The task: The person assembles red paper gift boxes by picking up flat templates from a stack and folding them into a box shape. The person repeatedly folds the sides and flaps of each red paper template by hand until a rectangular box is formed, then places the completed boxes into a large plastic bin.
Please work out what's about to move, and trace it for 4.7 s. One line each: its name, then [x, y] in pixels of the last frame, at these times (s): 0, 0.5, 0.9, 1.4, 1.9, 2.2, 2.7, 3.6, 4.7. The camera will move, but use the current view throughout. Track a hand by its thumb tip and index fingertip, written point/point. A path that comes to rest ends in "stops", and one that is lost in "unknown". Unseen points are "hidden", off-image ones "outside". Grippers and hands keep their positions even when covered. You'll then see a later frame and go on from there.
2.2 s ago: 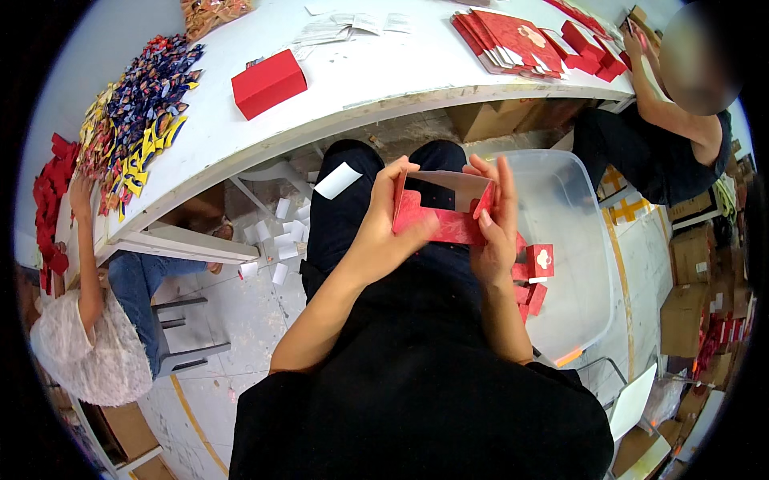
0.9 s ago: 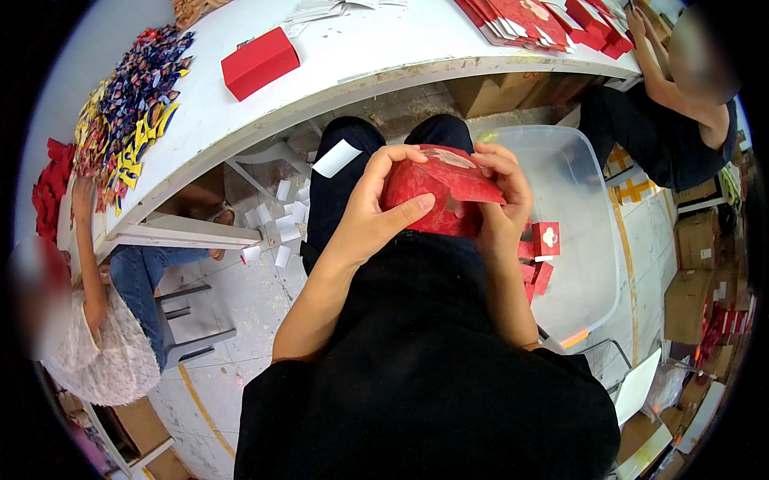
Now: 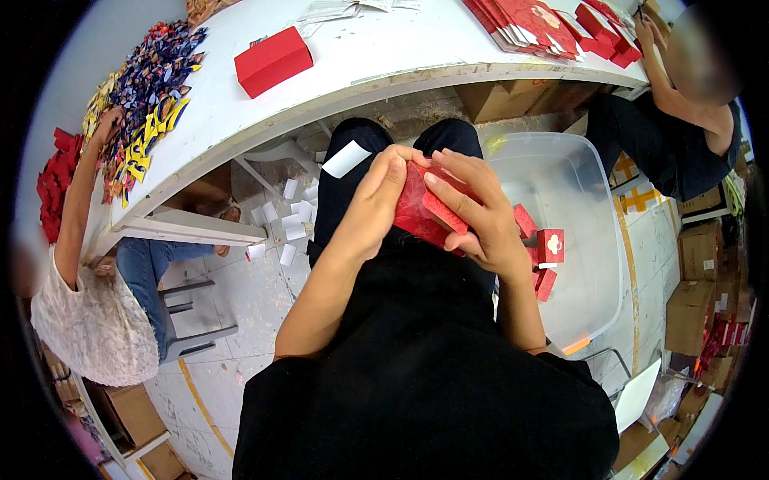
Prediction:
red floral paper gift box: [430, 204] [434, 202] [425, 198] [439, 182] [439, 181] [431, 178] [472, 161] [480, 213] [430, 201]
left hand: [405, 160]/[424, 166] [423, 183]/[424, 162] [402, 160]/[416, 155] [416, 171]/[416, 148] [410, 173]/[408, 149] [386, 155]/[403, 147] [456, 228]/[404, 112] [476, 257]/[441, 133] [396, 219]/[352, 134]
right hand: [438, 248]/[430, 175] [449, 194]/[443, 166] [433, 235]/[425, 187] [448, 188]/[464, 161] [488, 185]/[459, 152] [503, 182]/[470, 142] [501, 225]/[508, 171] [506, 203]/[473, 174] [502, 225]/[516, 225]

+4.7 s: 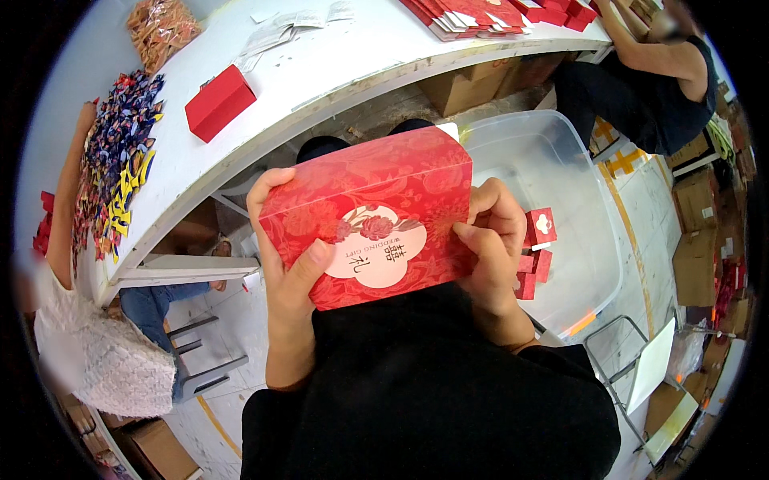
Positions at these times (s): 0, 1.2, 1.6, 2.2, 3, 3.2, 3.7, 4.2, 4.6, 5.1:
red floral paper gift box: [367, 218] [345, 231] [334, 218] [345, 227] [343, 220] [345, 217] [353, 207] [351, 214] stops
left hand: [329, 245]/[283, 169] [268, 235]/[274, 164] [270, 233]/[262, 165] [281, 234]/[275, 167] [289, 228]/[277, 166] [276, 224]/[275, 164] [286, 211]/[290, 158] [296, 213]/[296, 160] stops
right hand: [454, 227]/[467, 224] [423, 201]/[424, 197] [446, 186]/[451, 195] [438, 191]/[444, 194] [430, 182]/[408, 195] [416, 183]/[397, 195] [433, 179]/[406, 180] [436, 177]/[403, 173] [435, 175]/[401, 171] [430, 175]/[400, 181]

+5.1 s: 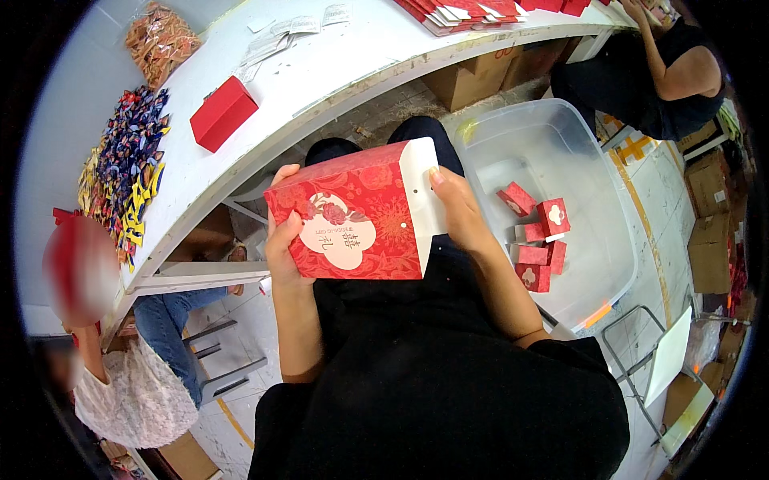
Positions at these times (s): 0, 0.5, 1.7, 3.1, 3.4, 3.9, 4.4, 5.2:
red floral paper gift box: [348, 214] [514, 111] [504, 174] hidden hidden hidden hidden hidden
red floral paper gift box: [471, 7] [471, 7] [471, 7] [416, 189] [422, 202] [399, 205] [396, 211] [428, 191]
left hand: [295, 216]/[295, 165] [256, 170]/[246, 149] [208, 212]/[201, 198] [377, 206]/[346, 146] [394, 246]/[378, 169] [318, 193]/[346, 170] [309, 186]/[324, 137] [390, 235]/[351, 153]
right hand: [429, 171]/[401, 179] [534, 148]/[529, 145] [462, 13]/[498, 5] [499, 168]/[459, 141] [442, 176]/[458, 132] [455, 155]/[453, 124] [415, 259]/[416, 187] [494, 222]/[442, 141]

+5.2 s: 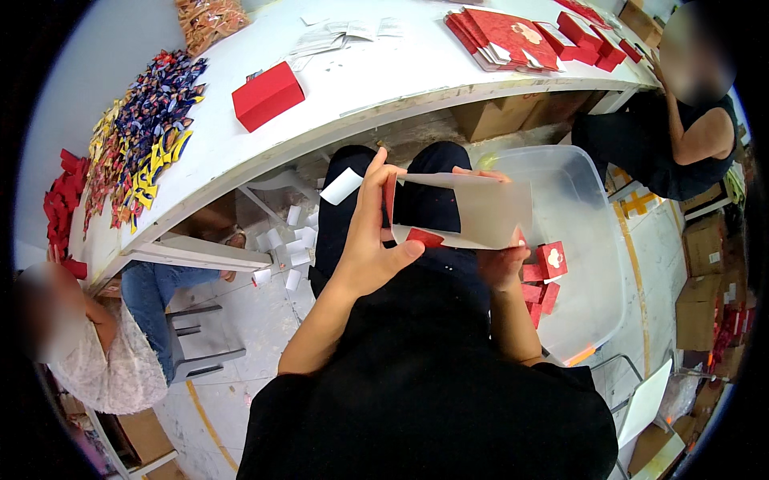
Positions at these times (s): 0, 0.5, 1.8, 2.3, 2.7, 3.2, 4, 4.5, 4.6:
red floral paper gift box: [457, 212] [448, 223] [431, 211] [422, 208] [426, 217] [424, 218] [478, 192] [478, 243] [480, 252]
left hand: [432, 244]/[400, 163] [404, 226]/[403, 180] [403, 217]/[411, 203] [406, 212]/[406, 187] [399, 206]/[409, 175] [394, 204]/[406, 176] [459, 269]/[406, 148] [479, 292]/[436, 165] [481, 296]/[437, 173]
right hand: [524, 247]/[482, 169] [472, 211]/[494, 161] [443, 234]/[454, 217] [432, 220]/[442, 198] [449, 218]/[441, 191] [444, 215]/[434, 193] [528, 231]/[509, 173] [522, 231]/[476, 189] [520, 232]/[474, 193]

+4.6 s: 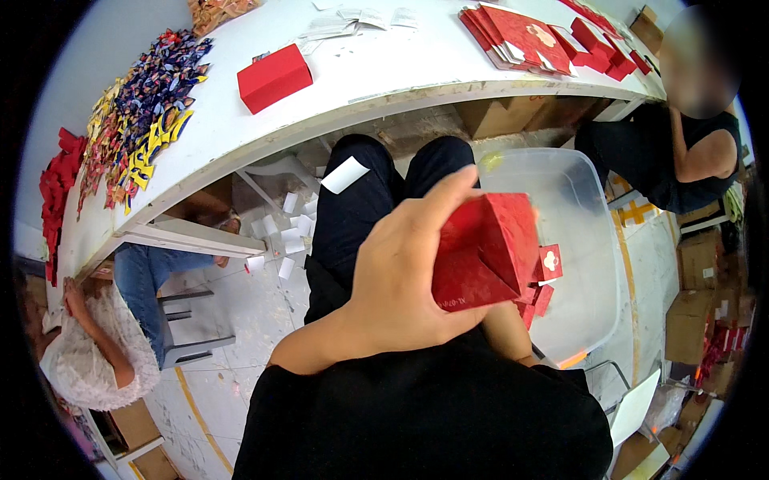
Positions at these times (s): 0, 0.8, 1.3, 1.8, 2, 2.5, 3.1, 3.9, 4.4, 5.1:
red floral paper gift box: [483, 250] [459, 229] [435, 226] [405, 216] [408, 215] [407, 215] [397, 230] [395, 222] [399, 223] [399, 216]
left hand: [488, 296]/[456, 166] [442, 258]/[399, 139] [408, 223]/[388, 149] [367, 205]/[352, 144] [375, 208]/[359, 146] [371, 209]/[355, 145] [335, 212]/[356, 151] [336, 209]/[352, 148] [346, 213]/[359, 152] [338, 205]/[352, 150]
right hand: [528, 232]/[484, 190] [531, 193]/[477, 179] [517, 189]/[462, 177] [476, 231]/[483, 222] [475, 231]/[481, 227] [472, 233]/[481, 249] [470, 221]/[474, 209] [480, 214]/[487, 211] [488, 207]/[491, 211] [469, 212]/[457, 212]

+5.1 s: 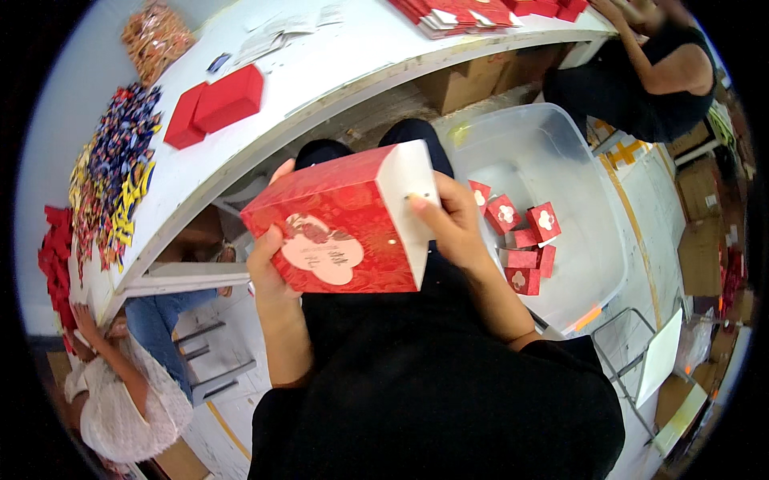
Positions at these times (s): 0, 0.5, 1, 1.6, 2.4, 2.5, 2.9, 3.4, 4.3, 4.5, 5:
red floral paper gift box: [341, 222] [350, 213] [343, 209] [354, 205] [362, 200] [360, 200] [363, 211] [350, 203] [577, 153] [561, 189] [499, 177]
left hand: [274, 229]/[288, 168] [284, 218]/[297, 162] [287, 217]/[293, 162] [294, 220]/[295, 160] [302, 225]/[295, 160] [301, 227]/[292, 161] [313, 245]/[291, 162] [296, 235]/[284, 162] [332, 207]/[328, 173] [330, 207]/[331, 181] [288, 221]/[289, 200]
right hand: [412, 199]/[404, 201] [412, 199]/[413, 188] [408, 181]/[410, 193] [420, 183]/[422, 165] [437, 169]/[446, 163] [432, 175]/[443, 166] [420, 181]/[434, 173] [467, 158]/[474, 157] [582, 173]/[577, 157] [559, 172]/[539, 176] [463, 13]/outside

